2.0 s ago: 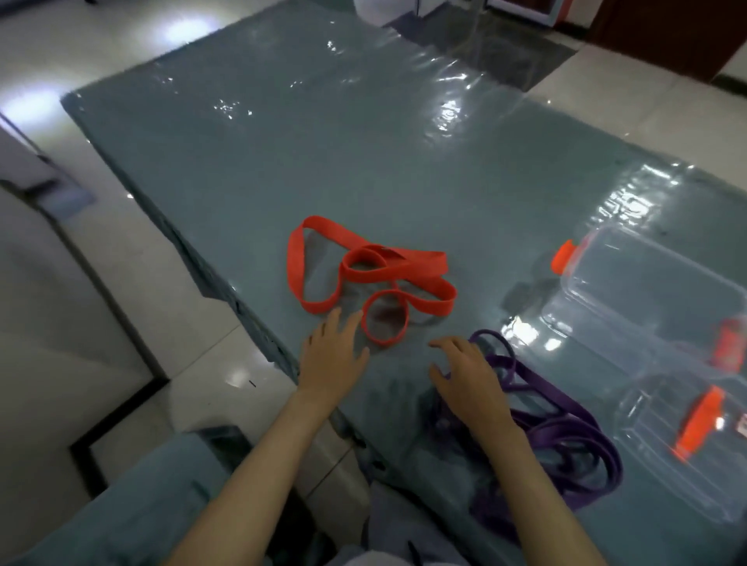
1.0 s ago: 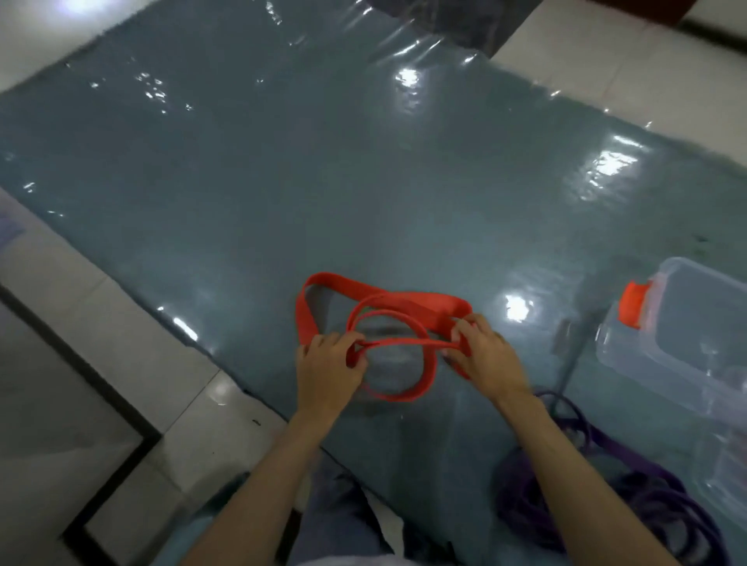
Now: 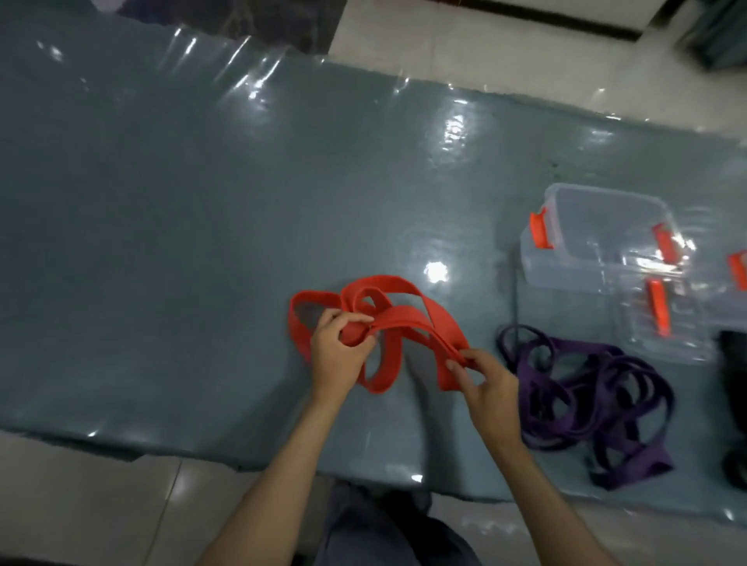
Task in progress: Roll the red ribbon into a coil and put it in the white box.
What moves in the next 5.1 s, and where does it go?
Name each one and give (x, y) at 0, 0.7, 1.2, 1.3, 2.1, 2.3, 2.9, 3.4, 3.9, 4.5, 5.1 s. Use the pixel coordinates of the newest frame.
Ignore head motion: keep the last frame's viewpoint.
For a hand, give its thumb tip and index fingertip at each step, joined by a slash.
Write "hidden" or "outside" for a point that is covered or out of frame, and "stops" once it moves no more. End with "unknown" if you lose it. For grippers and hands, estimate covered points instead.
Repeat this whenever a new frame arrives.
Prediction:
red ribbon: (383, 324) outside outside outside outside outside outside outside outside outside outside
left hand: (371, 339)/(371, 321) outside outside outside outside outside outside outside outside outside outside
right hand: (451, 365)/(457, 357) outside outside outside outside outside outside outside outside outside outside

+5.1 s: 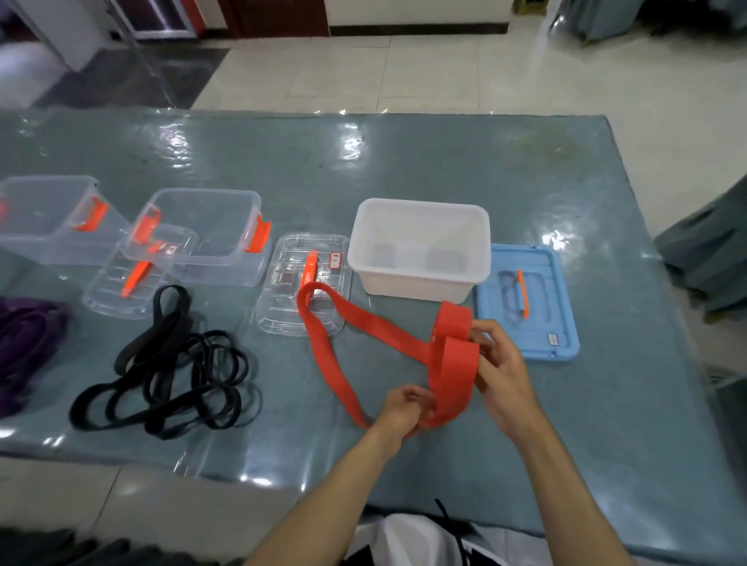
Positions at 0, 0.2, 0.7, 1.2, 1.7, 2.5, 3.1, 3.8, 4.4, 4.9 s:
red ribbon: (423, 362) (423, 357) (385, 356) (373, 365) (368, 354) (349, 366) (375, 364) (367, 356) (370, 357) (364, 340)
left hand: (420, 407)/(428, 401) (413, 380)/(418, 390) (331, 331)/(336, 335) (285, 295)/(302, 297) (263, 320)/(263, 323) (341, 312)/(332, 281) (399, 312)/(399, 274) (397, 307)/(386, 279) (399, 305)/(399, 268) (389, 285)/(385, 237)
right hand: (458, 352)/(461, 329) (459, 343)/(465, 327) (449, 372)/(437, 352) (419, 392)/(418, 378) (423, 378)/(422, 344) (379, 290)/(368, 295) (416, 294)/(416, 297) (411, 292)/(398, 298) (412, 283)/(396, 299) (391, 275)/(404, 231)

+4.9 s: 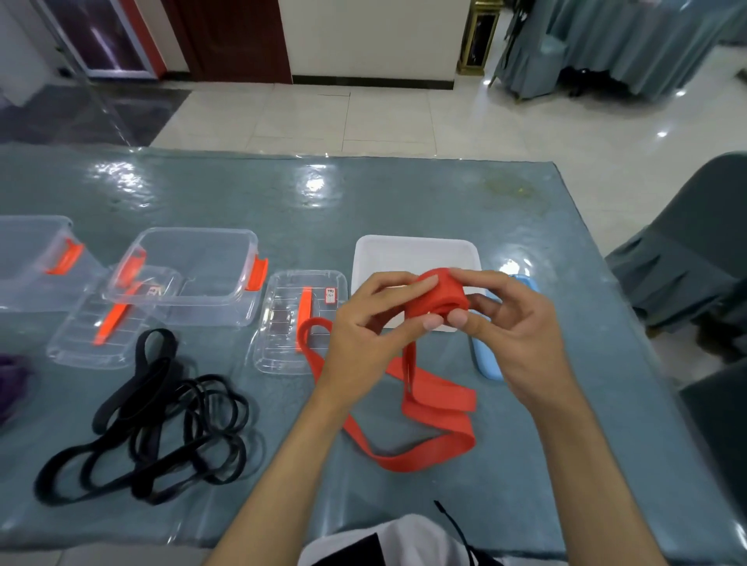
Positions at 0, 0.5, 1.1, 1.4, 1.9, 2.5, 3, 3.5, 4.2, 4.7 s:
red ribbon: (420, 371) (418, 370) (427, 360) (431, 359) (432, 332) (424, 339) (429, 328) (436, 313) (429, 303) (427, 294)
left hand: (434, 318)/(427, 274) (434, 286)/(438, 255) (434, 305)/(439, 268) (451, 305)/(439, 267) (435, 302)/(412, 249) (427, 304)/(427, 261) (437, 309)/(430, 273) (445, 311)/(434, 255) (439, 313)/(436, 256) (443, 288)/(428, 237)
right hand: (452, 308)/(454, 268) (461, 291)/(465, 286) (451, 301)/(463, 295) (459, 289)/(472, 267) (462, 290)/(458, 269) (449, 308)/(460, 281) (457, 304)/(466, 265) (471, 295)/(474, 259) (458, 297)/(473, 256) (457, 288)/(474, 267)

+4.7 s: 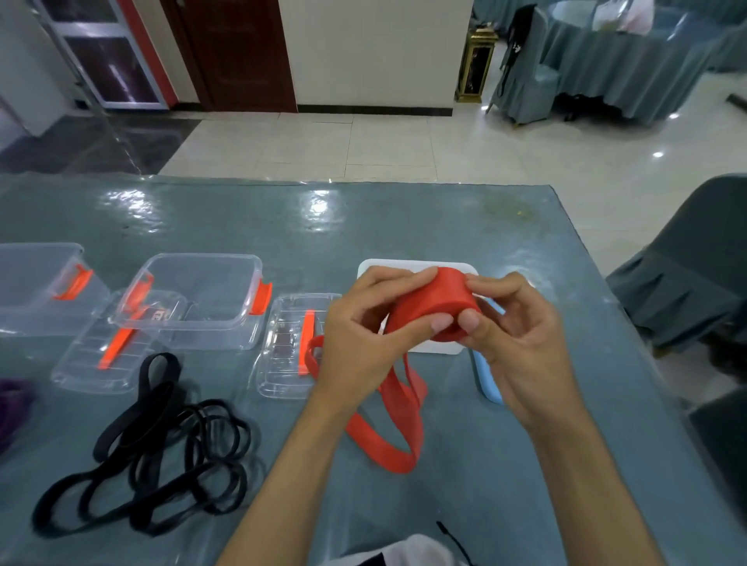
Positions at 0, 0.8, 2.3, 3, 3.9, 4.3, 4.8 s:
red ribbon: (427, 321) (428, 319) (425, 321) (432, 308) (439, 300) (462, 301) (455, 299)
left hand: (443, 315)/(427, 266) (436, 321)/(422, 278) (425, 337)/(414, 281) (428, 325)/(419, 265) (435, 300)/(428, 260) (448, 316)/(442, 261) (439, 311)/(425, 251)
right hand: (456, 316)/(472, 295) (465, 322)/(475, 304) (457, 336)/(480, 313) (459, 332)/(483, 302) (467, 308)/(495, 285) (488, 310)/(520, 287) (478, 313)/(506, 304)

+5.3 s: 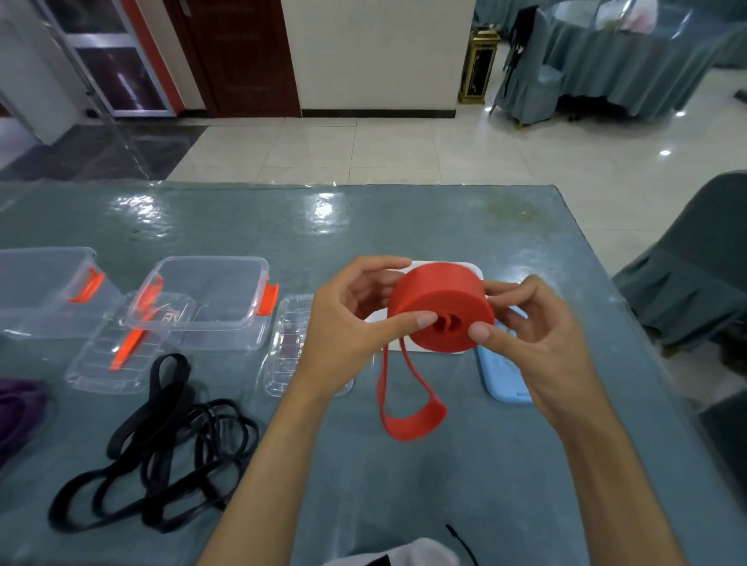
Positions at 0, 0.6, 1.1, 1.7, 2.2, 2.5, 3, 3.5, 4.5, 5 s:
red ribbon: (441, 310) (440, 326) (422, 317) (361, 331) (387, 325) (433, 308) (497, 334) (519, 339) (504, 356) (508, 372)
left hand: (435, 316)/(410, 261) (431, 318)/(415, 282) (403, 328)/(390, 289) (344, 340)/(333, 295) (370, 336)/(360, 289) (407, 330)/(399, 270) (471, 343)/(465, 299) (490, 347)/(486, 301) (483, 367)/(465, 317) (477, 384)/(462, 339)
right hand: (468, 331)/(496, 307) (456, 342)/(490, 327) (450, 333)/(484, 297) (386, 349)/(420, 325) (411, 338)/(443, 306) (461, 319)/(480, 284) (520, 349)/(529, 305) (540, 365)/(547, 303) (528, 353)/(539, 312) (546, 390)/(552, 360)

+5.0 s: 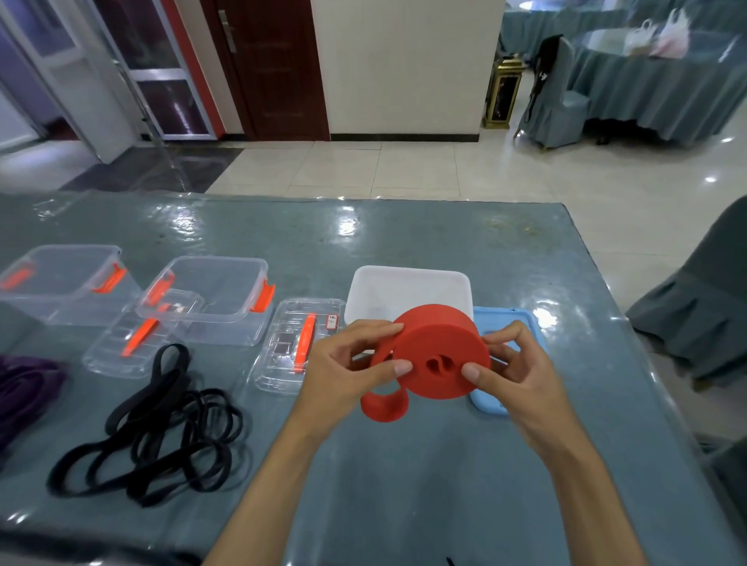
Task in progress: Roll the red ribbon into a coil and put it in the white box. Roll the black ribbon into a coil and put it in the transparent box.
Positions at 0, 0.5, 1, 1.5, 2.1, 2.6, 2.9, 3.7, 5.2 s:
red ribbon: (437, 352) (443, 346) (446, 337) (440, 327) (413, 297) (408, 302) (407, 316) stops
black ribbon: (158, 429) (158, 429) (158, 429) (158, 429) (158, 429) (158, 429) (158, 429) (158, 429) (168, 419)
left hand: (409, 364)/(399, 322) (414, 340)/(406, 306) (408, 329)/(394, 313) (404, 333)/(390, 319) (392, 297)/(380, 281) (396, 299)/(391, 292) (396, 312)/(394, 308) (363, 327)/(375, 317) (111, 429)/(126, 420)
right hand: (466, 369)/(488, 348) (455, 356)/(488, 344) (462, 339)/(480, 312) (459, 328)/(473, 315) (428, 303)/(438, 282) (416, 306)/(416, 303) (410, 316)/(415, 317) (411, 349)/(411, 327) (219, 435)/(210, 414)

